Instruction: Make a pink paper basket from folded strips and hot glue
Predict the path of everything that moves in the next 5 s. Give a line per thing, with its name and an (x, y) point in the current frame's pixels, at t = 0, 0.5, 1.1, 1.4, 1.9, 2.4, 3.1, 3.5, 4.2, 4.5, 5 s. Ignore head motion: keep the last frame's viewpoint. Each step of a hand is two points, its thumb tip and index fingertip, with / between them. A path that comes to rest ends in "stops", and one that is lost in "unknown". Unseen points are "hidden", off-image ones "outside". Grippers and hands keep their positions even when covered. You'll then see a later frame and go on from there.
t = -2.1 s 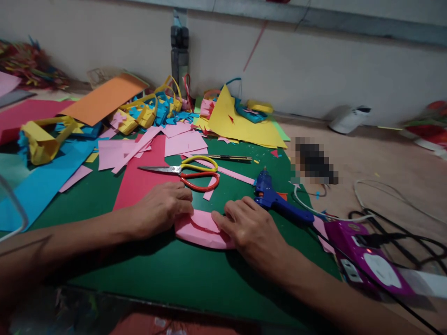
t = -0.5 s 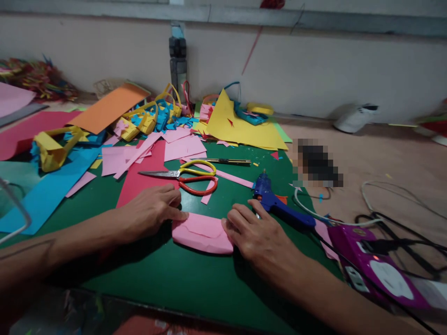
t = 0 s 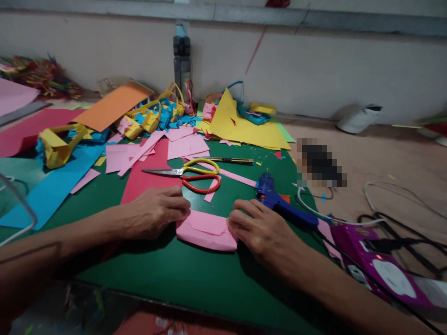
folded pink paper basket: (207, 232) (205, 235) (206, 231) (205, 231) (206, 232) (203, 237) (206, 227) (212, 247) (212, 216) (186, 189) (183, 188)
pink paper strip: (230, 174) (230, 174) (230, 174) (230, 174) (230, 174) (230, 174) (230, 174) (230, 174) (230, 174) (230, 174) (241, 184)
left hand: (179, 214)/(179, 225) (185, 223)/(204, 220) (170, 212)/(184, 217) (169, 209)/(183, 217) (169, 209)/(181, 218) (180, 209)/(190, 205) (188, 222)/(201, 194) (211, 220)/(217, 228) (221, 190)/(222, 197) (194, 171)/(196, 176) (191, 168)/(190, 180)
right hand: (231, 229)/(232, 232) (221, 223)/(215, 222) (239, 230)/(233, 228) (239, 232)/(234, 231) (238, 223)/(236, 231) (216, 227)/(220, 226) (226, 212)/(223, 221) (227, 214)/(221, 222) (211, 151)/(213, 161) (214, 143)/(213, 151) (226, 176)/(229, 175)

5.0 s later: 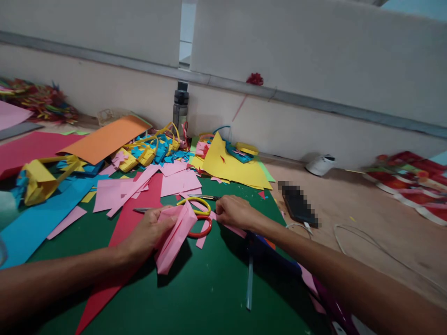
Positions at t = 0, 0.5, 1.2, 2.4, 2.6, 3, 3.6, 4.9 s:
folded pink paper basket: (175, 237) (172, 229) (152, 220) (152, 220) (152, 220) (152, 220) (183, 248) outside
pink paper strip: (229, 225) (230, 188) (210, 265) (206, 263) (205, 266) (220, 242) (205, 227) (205, 227)
left hand: (184, 215)/(182, 226) (177, 210)/(180, 205) (212, 259)/(203, 273) (209, 262)/(199, 270) (211, 256)/(201, 269) (170, 185)/(167, 186) (182, 222)/(169, 225) (213, 309)/(198, 315)
right hand: (215, 216)/(218, 214) (255, 193)/(248, 195) (205, 296)/(213, 288) (202, 291)/(209, 278) (200, 291)/(207, 290) (207, 269)/(218, 283) (221, 225)/(218, 218) (211, 294)/(203, 264)

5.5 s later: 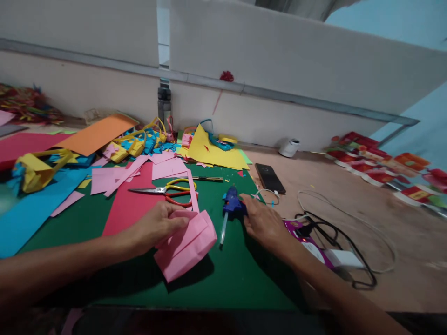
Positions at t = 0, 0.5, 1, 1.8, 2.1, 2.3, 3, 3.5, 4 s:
blue hot glue gun: (236, 205) (251, 223) (235, 234) (232, 233) (232, 233) (231, 232) (229, 231) (231, 232) (231, 236)
left hand: (191, 222)/(195, 221) (190, 211)/(185, 226) (188, 212)/(180, 229) (188, 211)/(187, 228) stops
right hand: (250, 213)/(240, 198) (237, 242)/(232, 235) (227, 249)/(222, 228) (226, 247)/(219, 220) unknown

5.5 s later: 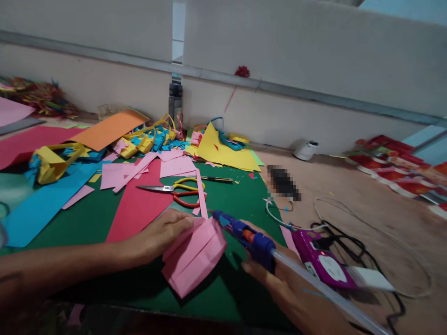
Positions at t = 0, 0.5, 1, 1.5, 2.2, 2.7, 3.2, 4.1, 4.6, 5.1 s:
folded pink paper basket: (194, 256) (167, 237) (155, 219) (159, 210) (187, 197) (188, 209) (189, 224) (201, 259) stops
long pink paper strip: (135, 171) (135, 171) (127, 177) (136, 159) (231, 228) (223, 212) (249, 208) (287, 200) (283, 201) (284, 204)
blue hot glue gun: (250, 239) (234, 212) (232, 206) stops
left hand: (199, 218)/(196, 236) (164, 202)/(164, 217) (149, 191)/(145, 210) (148, 187)/(161, 198) (181, 172)/(189, 172) unknown
right hand: (244, 253)/(235, 218) (243, 222)/(233, 206) (136, 170)/(134, 174) (151, 158)/(153, 165) (209, 226)/(216, 233) (241, 208)/(234, 216) (257, 198)/(253, 208) (232, 209)/(233, 220) (233, 211)/(234, 221) (232, 212)/(232, 226)

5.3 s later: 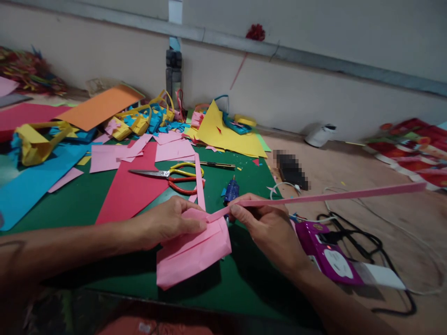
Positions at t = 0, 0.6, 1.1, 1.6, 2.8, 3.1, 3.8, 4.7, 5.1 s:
folded pink paper basket: (193, 252) (195, 251) (200, 252) (202, 257) (207, 267) (208, 265) (208, 268) stops
long pink paper strip: (304, 199) (310, 211) (292, 195) (314, 204) (282, 183) (285, 181) (267, 187) (247, 198) (243, 198)
left hand: (212, 225)/(207, 230) (209, 222)/(203, 234) (207, 225)/(211, 235) (211, 229)/(218, 233) (217, 233)/(216, 233) (214, 234)/(220, 232) (219, 230)/(220, 235) (225, 241)/(220, 240) (227, 241)/(221, 242)
right hand: (231, 202)/(229, 216) (230, 204)/(226, 213) (215, 222)/(216, 217) (223, 224)/(222, 232) (221, 220)/(221, 228) (222, 219)/(221, 226) (225, 219)/(224, 228) (226, 230)/(220, 236) (225, 229)/(216, 236)

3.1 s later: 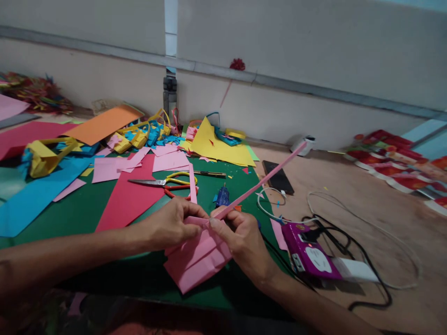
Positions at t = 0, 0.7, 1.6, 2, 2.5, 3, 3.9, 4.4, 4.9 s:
folded pink paper basket: (198, 259) (198, 260) (202, 259) (199, 259) (197, 259) (198, 257) (206, 246) (198, 247) (214, 200)
long pink paper strip: (259, 183) (245, 189) (228, 197) (225, 198) (226, 194) (215, 195) (158, 195) (158, 193) (168, 169)
left hand: (203, 231)/(209, 231) (207, 227)/(208, 232) (212, 235)/(207, 235) (213, 234)/(208, 236) (211, 233)/(205, 235) (212, 231)/(222, 221) (209, 221)/(206, 228) (210, 222)/(203, 226) (150, 158)/(144, 189)
right hand: (210, 218)/(209, 224) (211, 216)/(211, 226) (211, 224)/(208, 232) (210, 223)/(205, 232) (205, 225)/(205, 232) (207, 229)/(201, 215) (218, 224)/(210, 233) (216, 225)/(207, 233) (236, 190)/(235, 200)

